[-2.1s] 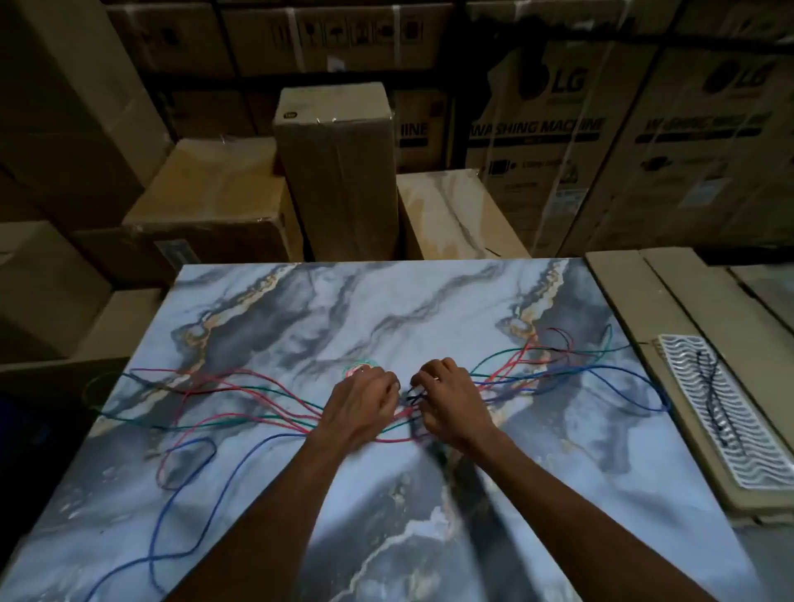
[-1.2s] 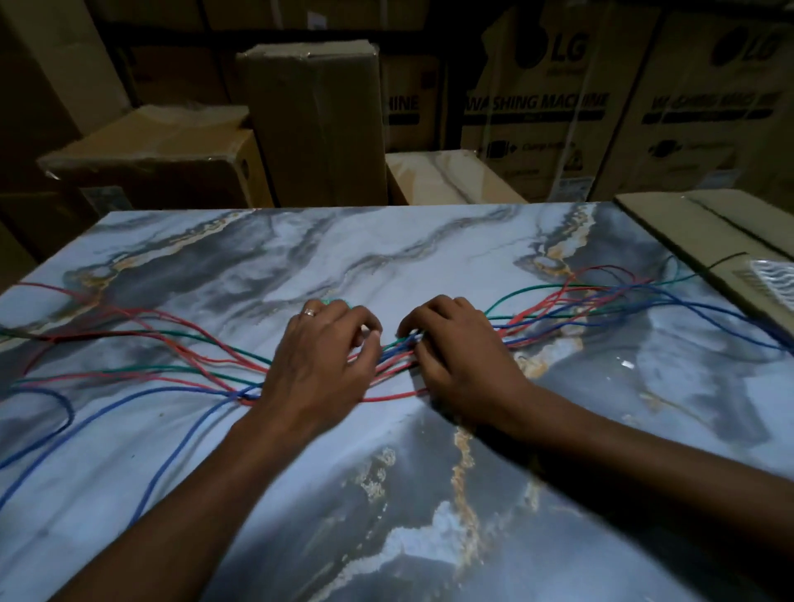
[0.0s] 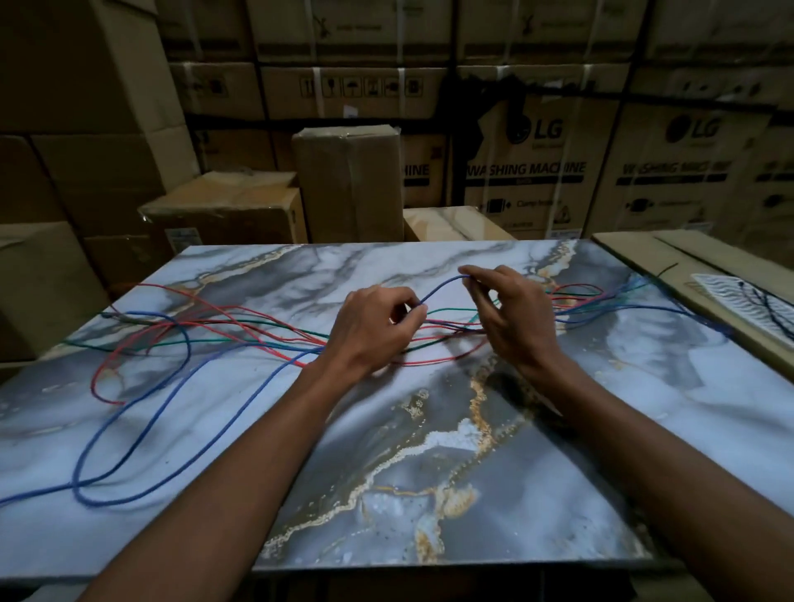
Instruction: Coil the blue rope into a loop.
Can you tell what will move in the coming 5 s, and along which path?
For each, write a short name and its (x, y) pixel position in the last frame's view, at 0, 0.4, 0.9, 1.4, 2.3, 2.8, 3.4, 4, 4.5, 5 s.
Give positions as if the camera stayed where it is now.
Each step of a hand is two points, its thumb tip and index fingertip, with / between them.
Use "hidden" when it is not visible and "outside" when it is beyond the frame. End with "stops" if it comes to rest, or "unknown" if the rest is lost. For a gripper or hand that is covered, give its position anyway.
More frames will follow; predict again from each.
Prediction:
blue rope: (437, 288) (432, 282) (430, 298) (423, 266) (411, 270) (432, 259) (402, 231) (406, 228) (422, 222) (418, 249)
left hand: (424, 305)/(419, 316) (413, 300)/(410, 305) (419, 308)/(416, 293) (401, 270)/(401, 264) (400, 273)/(396, 269) (391, 275)/(401, 278) (291, 241)/(311, 239) (319, 251)/(339, 250) (331, 251)/(351, 254) (339, 256)/(351, 257)
right hand: (469, 278)/(462, 264) (489, 301)/(493, 252) (467, 280)/(457, 274) (462, 301)/(459, 247) (435, 301)/(431, 248) (473, 268)/(473, 272) (562, 285)/(568, 279) (528, 264)/(531, 276) (477, 277)/(466, 287) (489, 330)/(470, 276)

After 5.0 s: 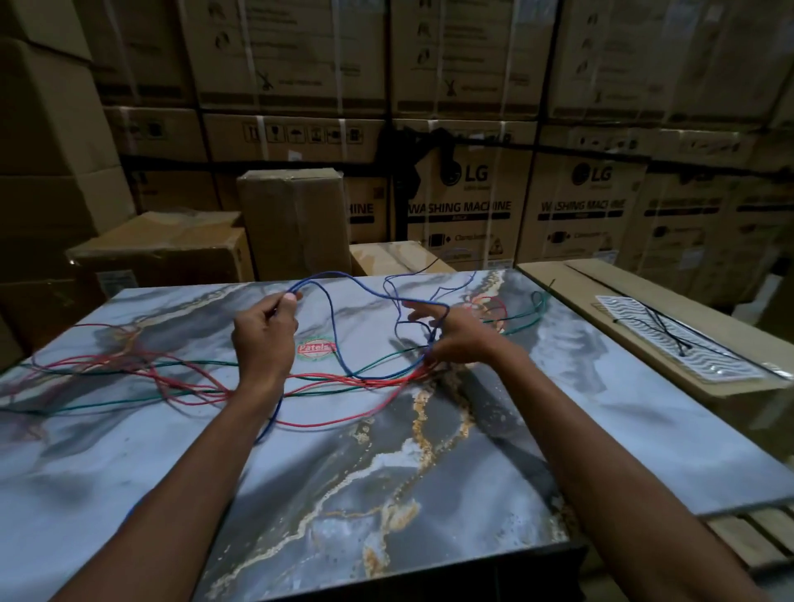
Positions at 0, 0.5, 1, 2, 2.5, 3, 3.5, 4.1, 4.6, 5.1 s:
blue rope: (360, 284) (356, 306) (369, 297) (363, 277) (378, 297) (350, 315) (355, 285) (356, 279) (360, 275) (331, 319)
left hand: (284, 294)/(296, 294) (299, 301)/(303, 302) (342, 305)/(345, 288) (327, 310)/(320, 316) (333, 284)/(335, 297) (340, 299)/(334, 315) (343, 278)/(338, 301) (313, 266)/(323, 291) (346, 271)/(339, 297) (282, 258)/(305, 250)
right hand: (429, 355)/(410, 307) (471, 325)/(436, 322) (400, 324)/(401, 320) (440, 258)/(431, 272) (408, 294)/(447, 222) (350, 362)/(355, 292) (368, 291)/(355, 310) (394, 316)/(394, 306) (381, 276)/(379, 290) (349, 345)/(339, 334)

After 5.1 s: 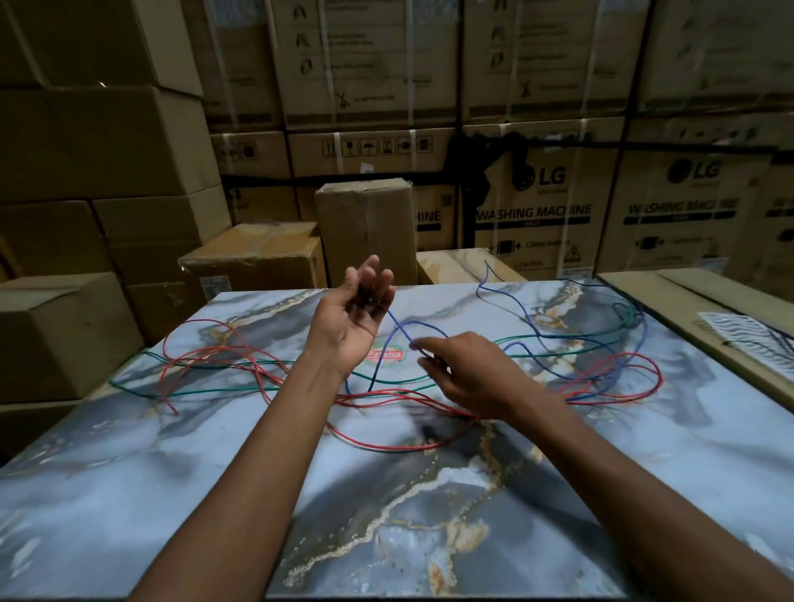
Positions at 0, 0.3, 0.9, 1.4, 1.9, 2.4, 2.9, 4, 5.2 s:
blue rope: (402, 329) (385, 342) (420, 324) (426, 304) (385, 287) (349, 319) (413, 338) (430, 307) (368, 317)
left hand: (358, 269)/(379, 261) (354, 288)/(373, 281) (411, 308)/(435, 334) (410, 304)/(399, 330) (349, 279)/(369, 275) (313, 287)/(331, 273) (418, 322)/(439, 342) (407, 303)/(409, 319) (347, 279)/(367, 284)
right hand: (418, 356)/(408, 343) (404, 360)/(402, 360) (433, 318)/(438, 319) (447, 301)/(440, 292) (450, 335)/(442, 332) (420, 357)/(401, 351) (442, 314)/(431, 300) (448, 317)/(440, 300) (408, 356)/(395, 348)

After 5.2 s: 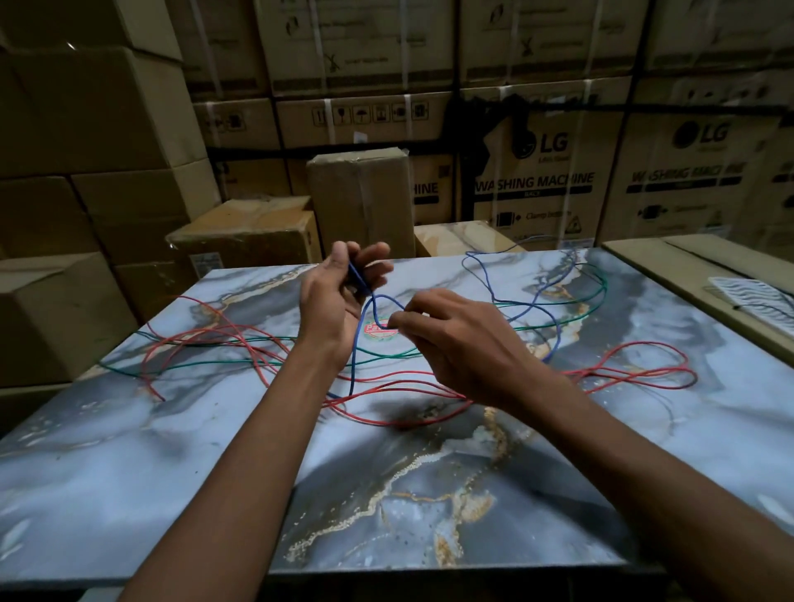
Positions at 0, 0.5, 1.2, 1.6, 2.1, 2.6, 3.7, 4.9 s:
blue rope: (365, 285) (420, 289) (393, 250) (348, 261) (373, 286) (431, 283) (321, 276) (420, 266)
left hand: (341, 245)/(362, 249) (415, 276)/(432, 305) (365, 244)/(369, 253) (316, 250)/(331, 235) (360, 254)/(383, 250) (419, 272)/(445, 302) (281, 259)/(293, 249) (384, 244)/(389, 272)
right hand: (408, 325)/(395, 317) (439, 280)/(445, 268) (480, 259)/(472, 249) (450, 304)/(434, 283) (414, 322)/(401, 316) (445, 277)/(447, 258) (441, 309)/(424, 300) (470, 261)/(461, 253)

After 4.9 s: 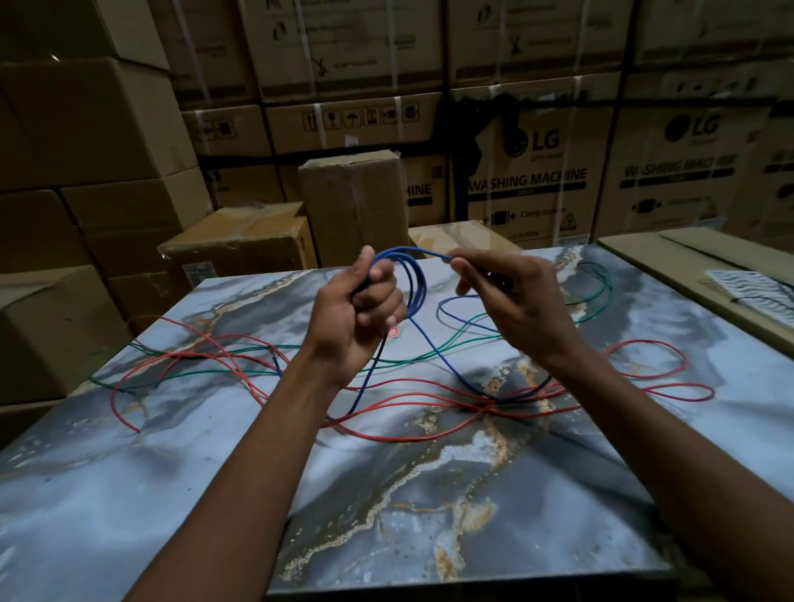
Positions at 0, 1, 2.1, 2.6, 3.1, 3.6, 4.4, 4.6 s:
blue rope: (412, 271) (353, 288) (411, 288) (315, 258) (339, 276) (394, 281) (328, 269) (327, 278)
left hand: (374, 250)/(380, 278) (324, 253)/(349, 258) (383, 259)/(381, 294) (281, 249)/(274, 272) (306, 262)/(310, 279) (374, 252)/(378, 289) (285, 260)/(297, 250) (291, 252)/(314, 249)
right hand: (462, 263)/(453, 255) (424, 330)/(406, 323) (480, 275)/(479, 268) (575, 218)/(597, 277) (540, 271)/(566, 314) (428, 279)/(419, 244) (445, 312)/(428, 295) (417, 324)/(411, 325)

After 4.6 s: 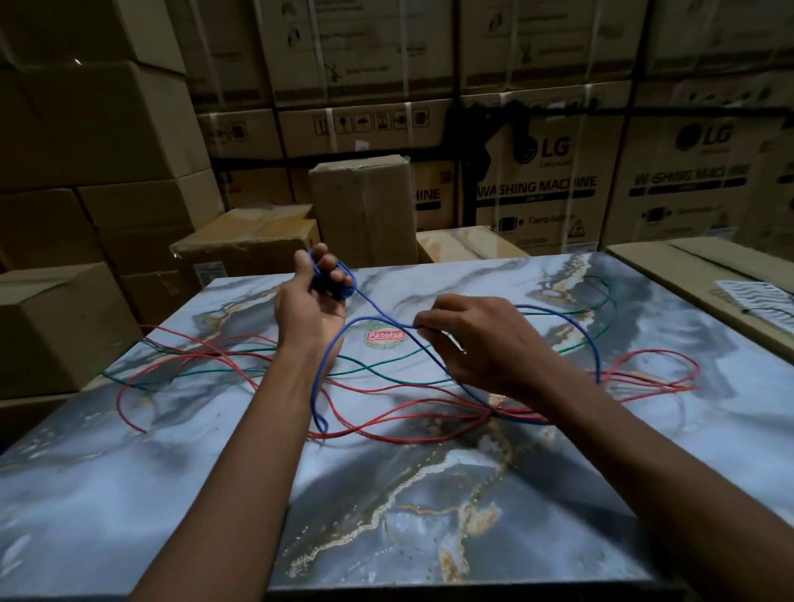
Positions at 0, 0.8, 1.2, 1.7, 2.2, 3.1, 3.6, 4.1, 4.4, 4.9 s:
blue rope: (337, 281) (420, 295) (385, 286) (442, 293) (381, 321) (356, 276) (383, 281) (371, 296) (319, 283) (364, 281)
left hand: (302, 254)/(325, 251) (432, 289)/(420, 326) (376, 263)/(376, 293) (456, 296)/(457, 320) (394, 323)/(375, 339) (374, 266)/(363, 293) (402, 286)/(390, 299) (383, 310)/(376, 313) (332, 281)/(321, 297) (378, 274)/(365, 302)
right hand: (426, 327)/(419, 328) (452, 316)/(480, 303) (491, 286)/(476, 304) (468, 301)/(467, 293) (577, 262)/(577, 263) (449, 350)/(443, 346) (532, 267)/(522, 274) (600, 281)/(592, 276) (552, 280)/(559, 305) (498, 295)/(469, 260)

